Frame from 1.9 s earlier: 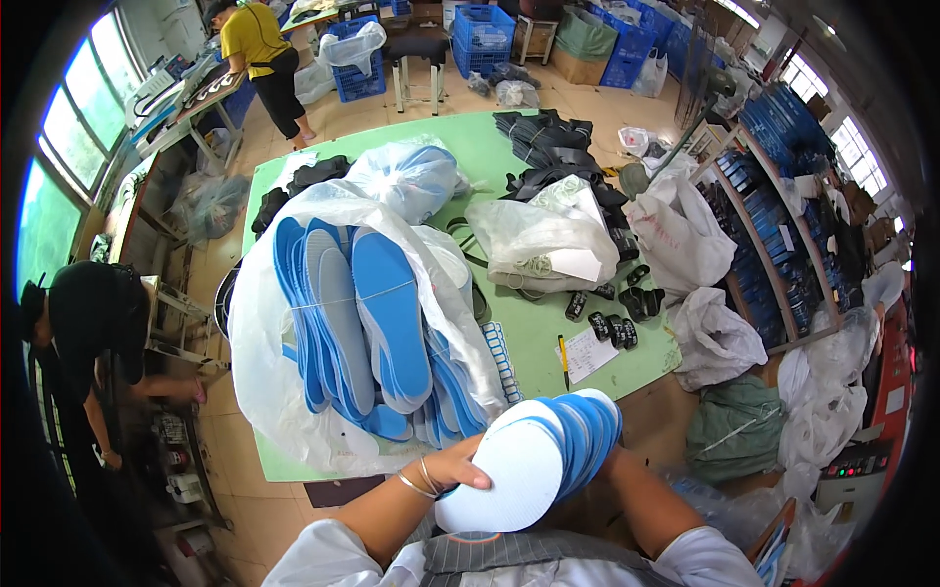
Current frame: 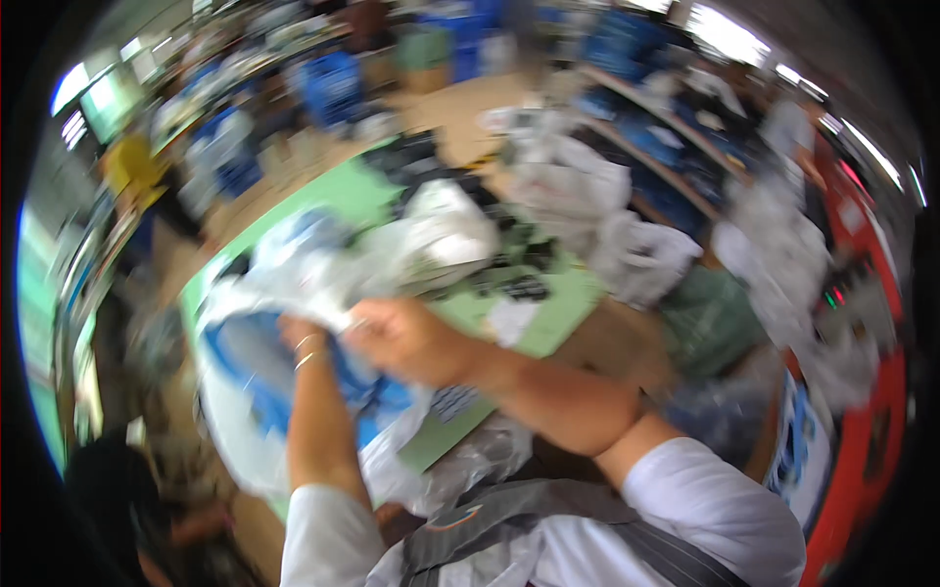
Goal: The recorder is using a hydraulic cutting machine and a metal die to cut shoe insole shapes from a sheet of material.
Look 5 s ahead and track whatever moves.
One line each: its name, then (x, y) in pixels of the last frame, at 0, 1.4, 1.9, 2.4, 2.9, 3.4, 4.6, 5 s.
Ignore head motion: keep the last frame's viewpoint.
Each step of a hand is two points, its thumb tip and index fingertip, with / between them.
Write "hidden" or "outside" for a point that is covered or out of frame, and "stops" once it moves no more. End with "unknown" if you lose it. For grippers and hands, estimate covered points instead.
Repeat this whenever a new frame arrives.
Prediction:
stack of blue and white insoles: hidden (816, 386) (840, 460) (832, 487) (846, 487) (849, 475) (885, 430) (847, 451)
left hand: (315, 312)/(299, 311) (821, 383)/(813, 383) (839, 459)/(842, 455) (841, 484)/(839, 487) (840, 484)/(837, 489) (839, 478)/(842, 485) (887, 433)/(892, 429) (840, 443)/(836, 457)
right hand: (347, 335)/(353, 349) (794, 554)/(789, 564) (810, 538)/(801, 546) (828, 495)/(818, 493) (811, 529)/(801, 525) (801, 535)/(795, 534) (818, 512)/(810, 526) (833, 484)/(828, 482)

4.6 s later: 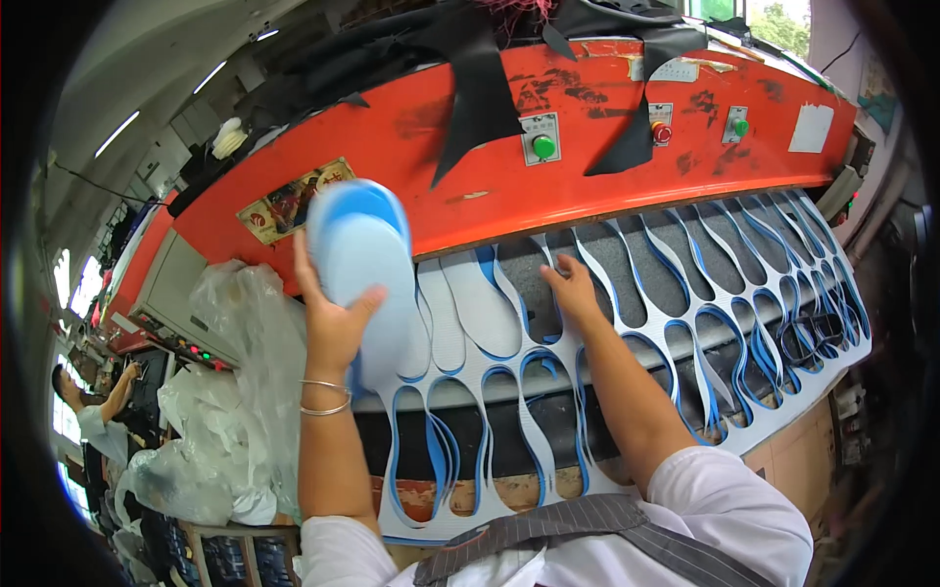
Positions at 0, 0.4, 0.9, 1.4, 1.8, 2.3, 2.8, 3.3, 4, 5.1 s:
stack of blue and white insoles: (363, 279) (426, 296) (355, 355) (335, 368) (429, 306) (338, 368) (352, 326) (299, 431) (365, 388) outside
left hand: (367, 274)/(342, 240) (428, 330)/(454, 321) (373, 384)/(387, 372) (329, 354)/(336, 334) (437, 279)/(431, 265) (343, 401)/(332, 356) (356, 353)/(380, 350) (294, 445)/(278, 415) (362, 441)/(335, 391) outside
right hand: (544, 269)/(561, 255) (490, 279)/(491, 290) (486, 293)/(501, 278) (438, 304)/(442, 294) (462, 272)/(442, 277) (409, 311)/(435, 297) (413, 294)/(397, 315) (341, 315)/(374, 303) (381, 346)/(373, 342) outside

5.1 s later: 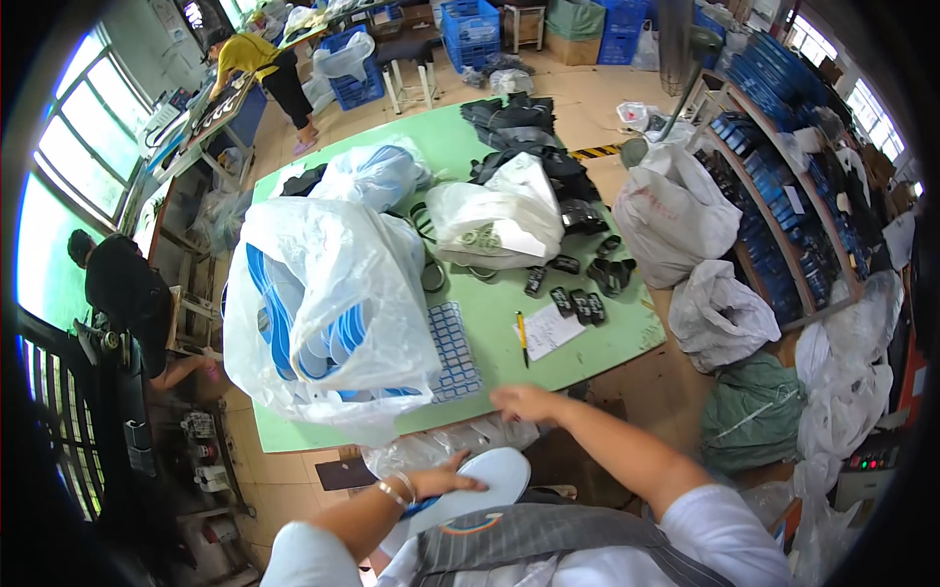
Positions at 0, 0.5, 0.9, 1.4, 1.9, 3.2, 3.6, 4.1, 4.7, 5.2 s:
stack of blue and white insoles: (470, 489) (425, 464) (491, 417) (555, 471) outside (239, 278) hidden hidden hidden hidden
left hand: (482, 490)/(468, 460) (418, 472)/(420, 451) (467, 420)/(481, 388) (536, 486)/(562, 464) outside (241, 257)/(255, 250) (540, 442)/(507, 337) outside outside outside
right hand: (491, 403)/(490, 400) (472, 256)/(478, 259) (517, 399)/(514, 392) (596, 459)/(599, 448) (545, 558)/(550, 553) (357, 541)/(371, 517) outside outside outside unknown

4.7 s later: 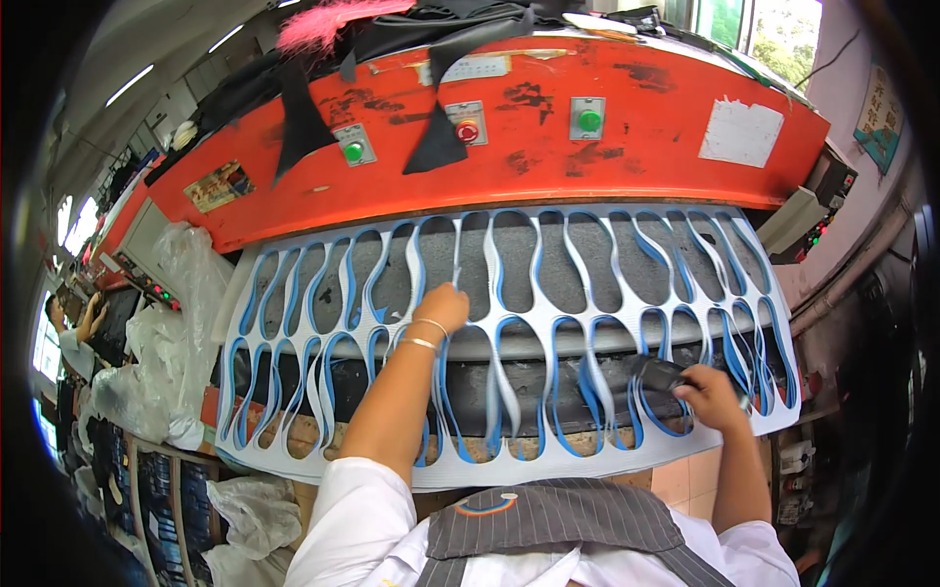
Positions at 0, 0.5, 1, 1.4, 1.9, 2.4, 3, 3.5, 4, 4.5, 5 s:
sole-shaped metal cutting die: (681, 384) (596, 239) (579, 255) (579, 255) (579, 255) (579, 255) (577, 267) (569, 275) (493, 189) (332, 294) (243, 327)
layered white and blue foam sheet: (507, 320) (482, 323) (562, 311) (575, 313) (574, 326) (570, 324) (536, 327) stops
white wax block: (599, 23) (599, 23) (599, 23) hidden hidden hidden (590, 15) outside (506, 265) (381, 364) (345, 290)
left hand: (458, 295)/(454, 299) (449, 458)/(443, 452) (333, 317)/(315, 302) (336, 305)/(322, 293) (337, 303)/(327, 289) (326, 304)/(318, 288) (572, 288)/(586, 228) (568, 295)/(566, 243) (522, 242)/(525, 199) (278, 328)/(330, 292) (218, 327)/(244, 315)
right hand: (677, 392)/(681, 386) (568, 247)/(583, 238) (635, 232)/(647, 230) (728, 274)/(743, 285) (735, 282)/(747, 298) (735, 279)/(747, 289) (601, 32)/(617, 25) outside (579, 230)/(574, 236) (399, 326)/(423, 326) (355, 267)/(380, 271)

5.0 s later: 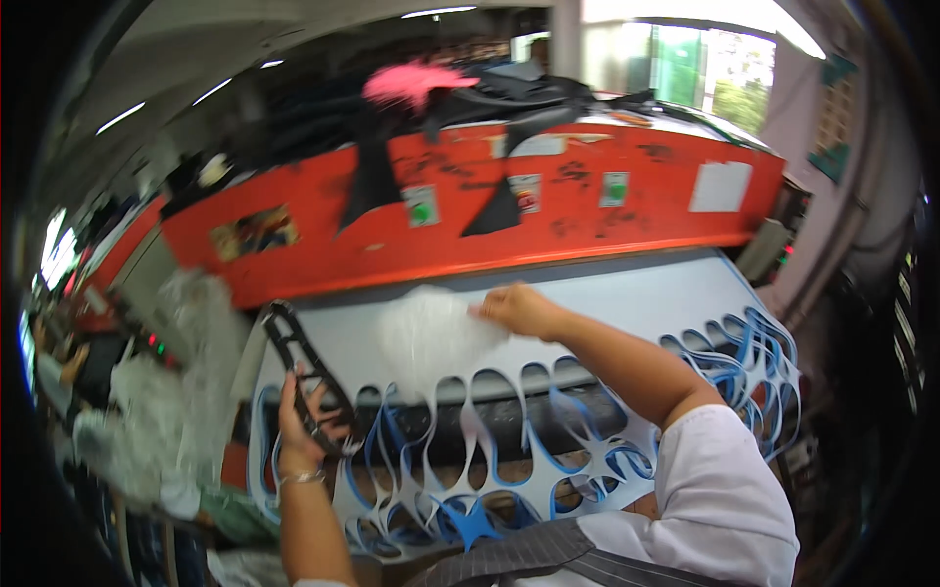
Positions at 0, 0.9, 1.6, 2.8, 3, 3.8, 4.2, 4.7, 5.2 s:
sole-shaped metal cutting die: (310, 379) (450, 313) (439, 336) (377, 367) (366, 375) (282, 337) (288, 329) hidden hidden
layered white and blue foam sheet: (521, 367) (593, 345) (489, 374) (435, 383) (437, 384) (477, 361) stops
white wax block: (433, 338) (621, 112) hidden hidden hidden hidden hidden hidden hidden
left hand: (296, 375)/(318, 364) (444, 336)/(439, 303) (434, 470)/(433, 453) (269, 377)/(267, 367) (267, 379)/(265, 369) (268, 382)/(268, 370) (272, 373)/(274, 364) (300, 295)/(298, 285) (435, 210)/(429, 223)
right hand: (480, 307)/(490, 314) (743, 281)/(742, 288) (493, 324)/(491, 301) (363, 320)/(380, 315) (366, 363)/(382, 355) (283, 380)/(291, 343) (285, 369)/(293, 336) (372, 241)/(376, 204) (650, 161)/(675, 176)

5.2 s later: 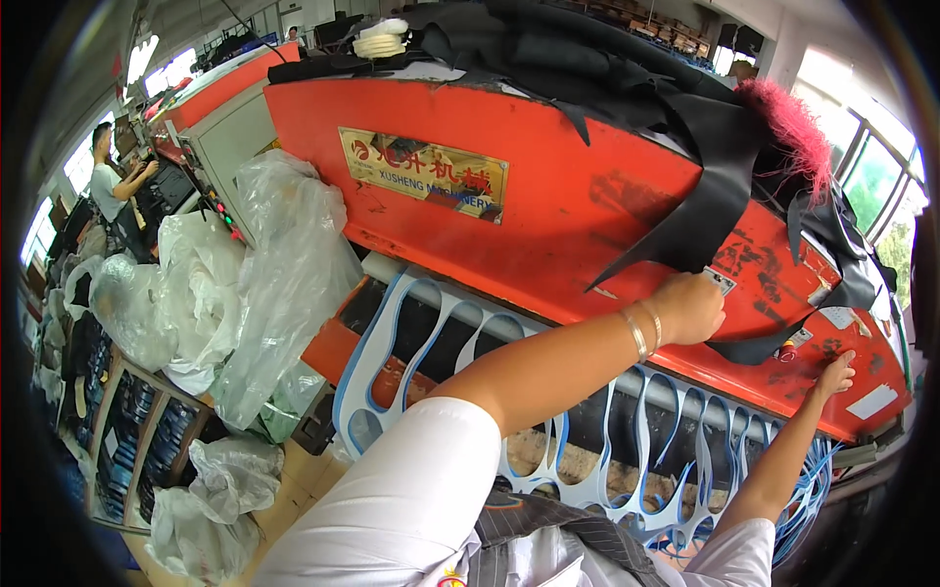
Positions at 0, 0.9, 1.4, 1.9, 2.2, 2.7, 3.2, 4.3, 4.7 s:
sole-shaped metal cutting die: hidden (389, 307) (367, 312) (350, 313) (375, 313) (409, 291) (450, 337) (490, 287) hidden
single white and blue insole cutout: hidden hidden (322, 313) (322, 313) (322, 313) (348, 292) (368, 313) hidden hidden
left hand: (716, 315)/(694, 317) (476, 468)/(458, 472) (349, 357)/(352, 347) (335, 381)/(335, 373) (350, 365)/(349, 359) (369, 356)/(366, 332) (416, 297)/(431, 284) (479, 269)/(489, 256) (748, 361)/(739, 361)
right hand: (851, 352)/(851, 370) (439, 348)/(442, 330) (372, 372)/(368, 362) (346, 383)/(344, 378) (386, 321)/(371, 304) (385, 270)/(376, 259) (459, 319)/(473, 317) (577, 332)/(606, 276) (856, 374)/(847, 376)

